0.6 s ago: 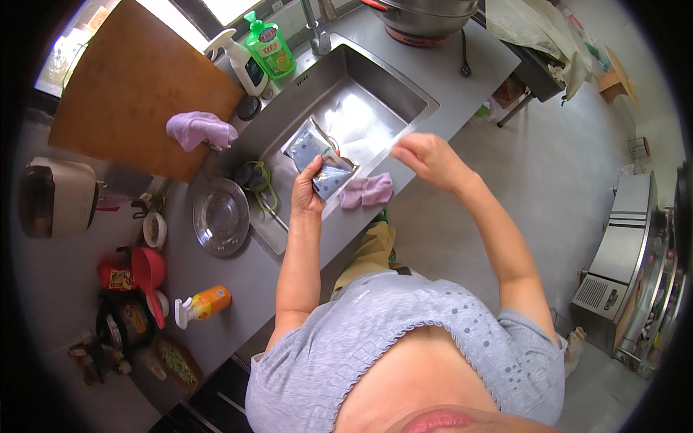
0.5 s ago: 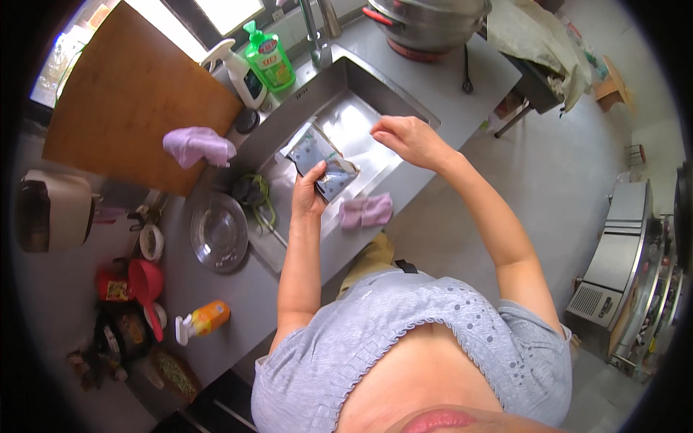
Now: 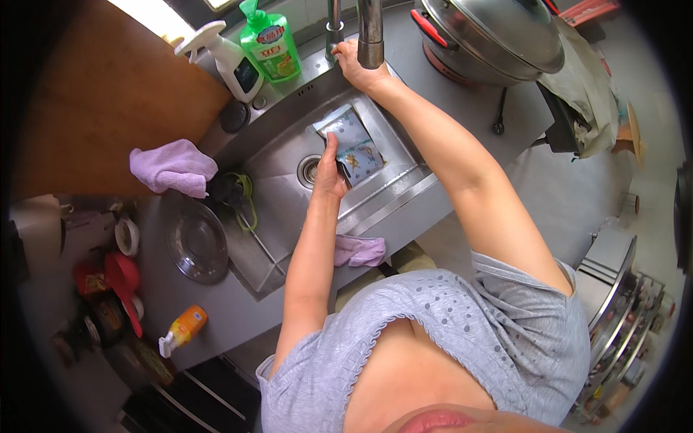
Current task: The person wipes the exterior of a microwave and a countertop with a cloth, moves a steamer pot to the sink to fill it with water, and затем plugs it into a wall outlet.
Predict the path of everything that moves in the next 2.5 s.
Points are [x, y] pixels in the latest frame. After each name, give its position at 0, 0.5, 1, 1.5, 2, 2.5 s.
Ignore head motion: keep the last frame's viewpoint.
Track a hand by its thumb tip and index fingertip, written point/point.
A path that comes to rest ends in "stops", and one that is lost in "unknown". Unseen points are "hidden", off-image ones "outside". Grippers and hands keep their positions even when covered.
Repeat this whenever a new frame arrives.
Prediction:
blue patterned dishcloth: [351, 145] [369, 137] [363, 133] [348, 149] [353, 146] [356, 131]
left hand: [332, 136]/[358, 135] [351, 126]/[363, 126] [352, 124]/[351, 121] [325, 122]/[334, 126] [334, 120]/[342, 123] [366, 147]/[360, 144]
right hand: [341, 61]/[341, 54] [362, 128]/[357, 133] [362, 117]/[361, 127] [344, 126]/[355, 139] [354, 125]/[357, 130] [349, 135]/[363, 124]

